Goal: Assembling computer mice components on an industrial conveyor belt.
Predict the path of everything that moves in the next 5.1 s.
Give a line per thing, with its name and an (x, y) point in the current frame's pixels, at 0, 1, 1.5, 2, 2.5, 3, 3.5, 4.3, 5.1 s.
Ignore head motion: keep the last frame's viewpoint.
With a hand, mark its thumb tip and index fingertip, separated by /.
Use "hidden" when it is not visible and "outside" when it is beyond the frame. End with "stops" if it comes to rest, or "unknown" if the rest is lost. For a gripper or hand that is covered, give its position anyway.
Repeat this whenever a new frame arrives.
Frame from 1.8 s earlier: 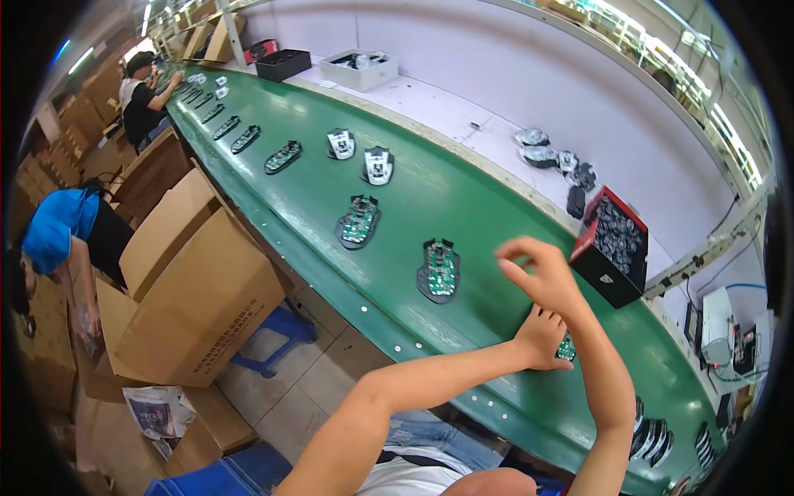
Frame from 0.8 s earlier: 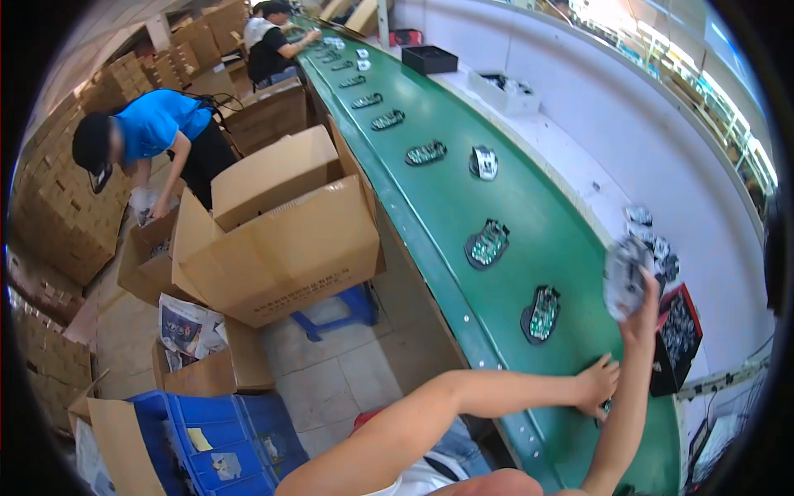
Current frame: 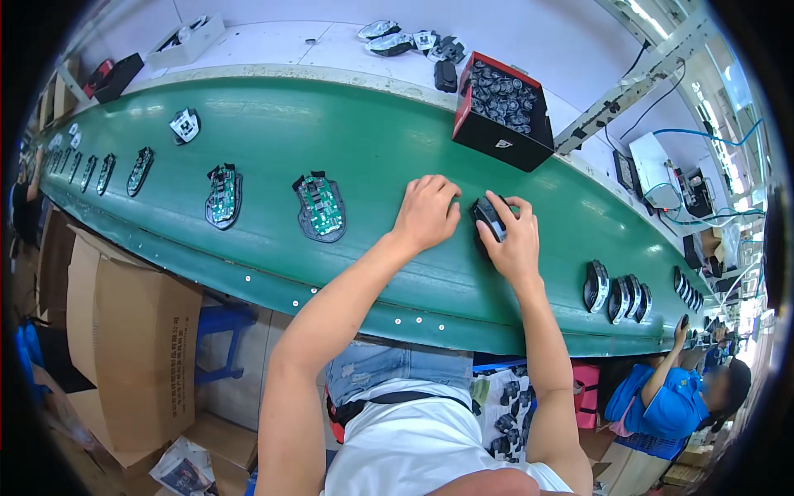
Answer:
black and silver mouse top shell: (489, 221) (479, 235) (493, 227) (502, 218) (490, 226) (494, 221) (486, 231) (465, 220) (536, 249)
mouse base with green circuit board: (485, 238) (489, 244) (483, 252) (470, 233) (460, 237) hidden hidden hidden hidden
left hand: (454, 206)/(456, 196) (447, 202)/(453, 193) (470, 263)/(459, 206) (472, 249)/(465, 205) (443, 236)/(461, 206) (470, 250)/(462, 211) (484, 253)/(474, 217) (463, 190)/(453, 204) (474, 220)/(459, 221)
right hand: (483, 225)/(491, 196) (491, 197)/(489, 180) (479, 224)/(489, 197) (494, 209)/(476, 211) (464, 244)/(472, 215) (499, 214)/(482, 211) (493, 212)/(497, 203) (465, 213)/(466, 205) (544, 251)/(552, 241)

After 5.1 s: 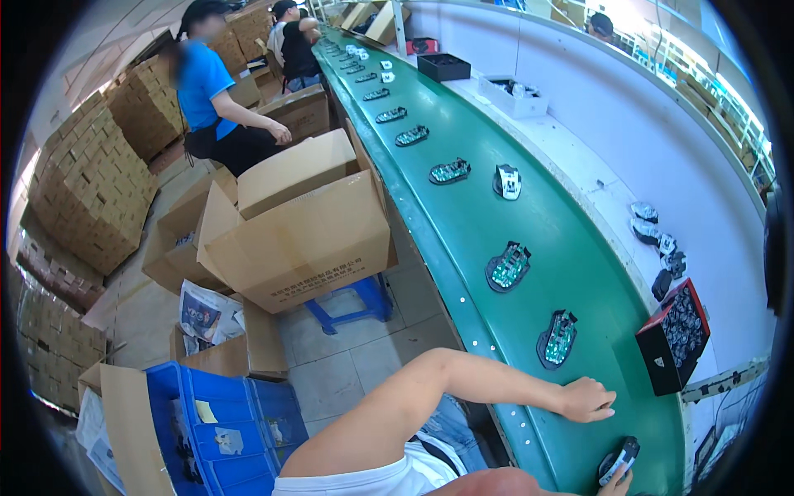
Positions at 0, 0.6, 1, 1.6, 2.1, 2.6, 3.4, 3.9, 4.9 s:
black and silver mouse top shell: (618, 461) (622, 481) outside stops
mouse base with green circuit board: (557, 340) (557, 340) (586, 396) (603, 387) (606, 394) (606, 394) (607, 409) (606, 409) (587, 393)
left hand: (610, 411)/(600, 405) (590, 357)/(595, 321) (603, 393)/(614, 372) (584, 404)/(618, 370) (578, 419)/(614, 374) (559, 419)/(610, 370) (568, 421)/(610, 381) (583, 404)/(605, 387) (592, 310)/(594, 302)
right hand: (616, 470)/(625, 468) (624, 473)/(639, 471) (692, 333)/(698, 323) (680, 326)/(682, 327) (626, 405)/(619, 397) (624, 405)/(615, 399) (605, 409)/(624, 401) (599, 409)/(610, 397) (591, 399)/(605, 385)

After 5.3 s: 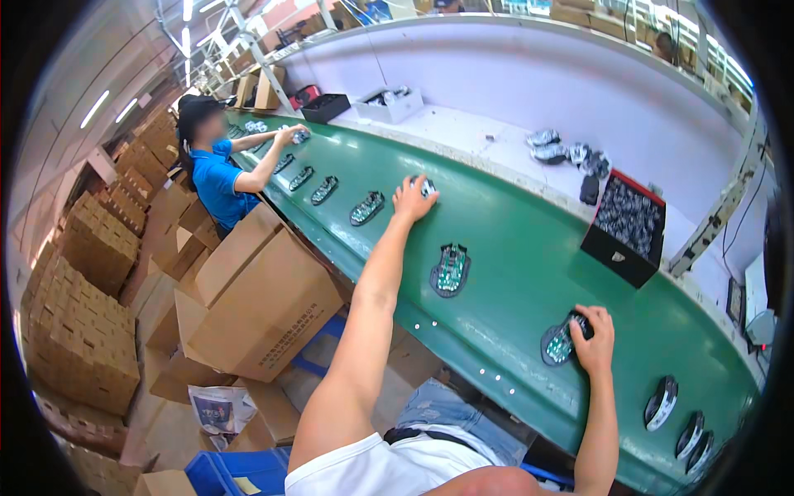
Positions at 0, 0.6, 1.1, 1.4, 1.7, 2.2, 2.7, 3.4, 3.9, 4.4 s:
black and silver mouse top shell: (424, 187) (503, 215) (585, 313) (579, 334) (582, 348) (586, 352) (581, 334) (585, 351) (579, 350) (584, 357)
mouse base with green circuit board: (562, 341) (578, 339) (592, 357) (592, 357) (592, 357) hidden hidden hidden hidden hidden
left hand: (439, 196)/(423, 174) (507, 225)/(507, 205) (574, 322)/(591, 296) (581, 340)/(585, 312) (589, 334)/(591, 312) (593, 328)/(598, 315) (560, 284)/(564, 271) (567, 291)/(572, 276) (567, 298)/(572, 282) (565, 306)/(572, 291)
right hand: (574, 326)/(580, 310) (577, 315)/(587, 298) (612, 296)/(610, 292) (614, 295)/(609, 292) (614, 294)/(608, 292) (614, 300)/(610, 295) (563, 350)/(593, 322) (585, 365)/(599, 334) (593, 353)/(606, 331) (601, 344)/(618, 327)

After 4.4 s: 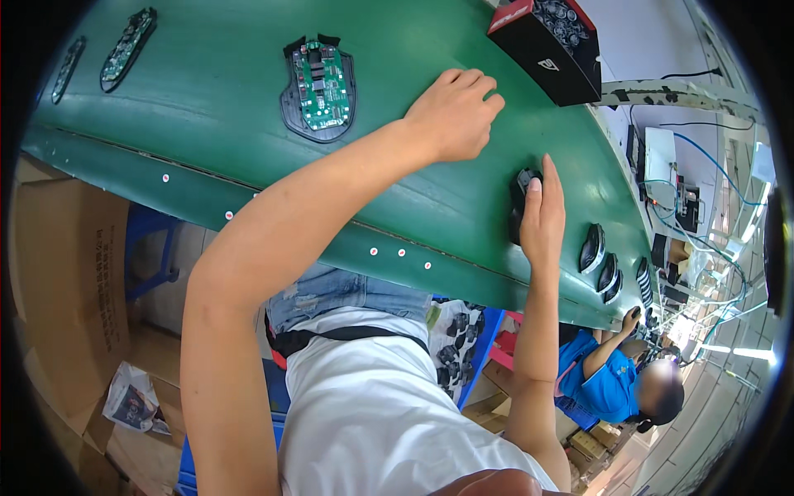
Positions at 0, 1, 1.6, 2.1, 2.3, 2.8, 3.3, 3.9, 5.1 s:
black and silver mouse top shell: (525, 205) (594, 261) stops
mouse base with green circuit board: (318, 89) (343, 89) (490, 130) (491, 120) (484, 115) (487, 120) (490, 124) (489, 123) (514, 137)
small black scroll wheel: hidden hidden hidden hidden (556, 24) (508, 96) (497, 97) hidden hidden
left hand: (480, 126)/(489, 106) (408, 69)/(405, 34) (483, 134)/(500, 108) (472, 105)/(489, 80) (468, 92)/(479, 66) unknown
right hand: (539, 185)/(552, 162) (466, 133)/(488, 103) (533, 107)/(536, 95) (528, 33)/(523, 22) (550, 28)/(547, 19) (504, 105)/(515, 86) (495, 108)/(504, 92) (511, 100)/(510, 86) (486, 358)/(484, 350)

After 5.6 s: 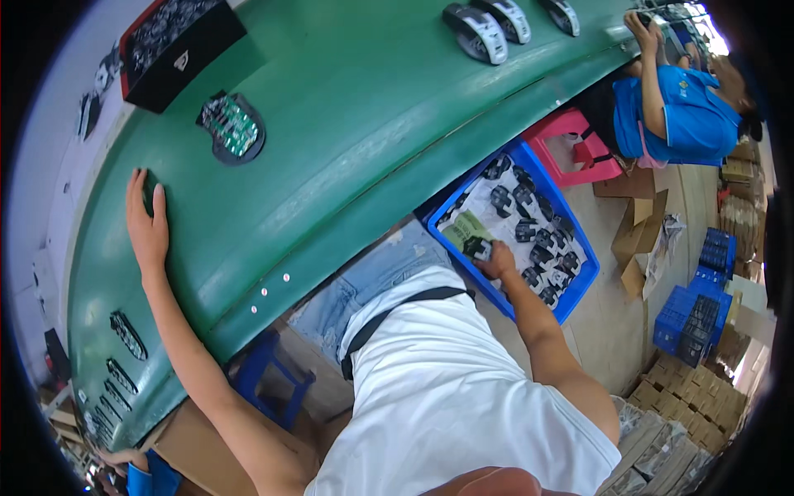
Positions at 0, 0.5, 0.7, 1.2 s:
black and silver mouse top shell: (478, 249) (384, 310) (234, 325) (190, 110)
left hand: (154, 189)/(142, 171) (164, 191)/(147, 173) (177, 195)/(157, 177) (181, 185)/(161, 167)
right hand: (477, 263)/(491, 242) (482, 296)/(415, 220) (402, 226)/(321, 209) (226, 97)/(213, 60)

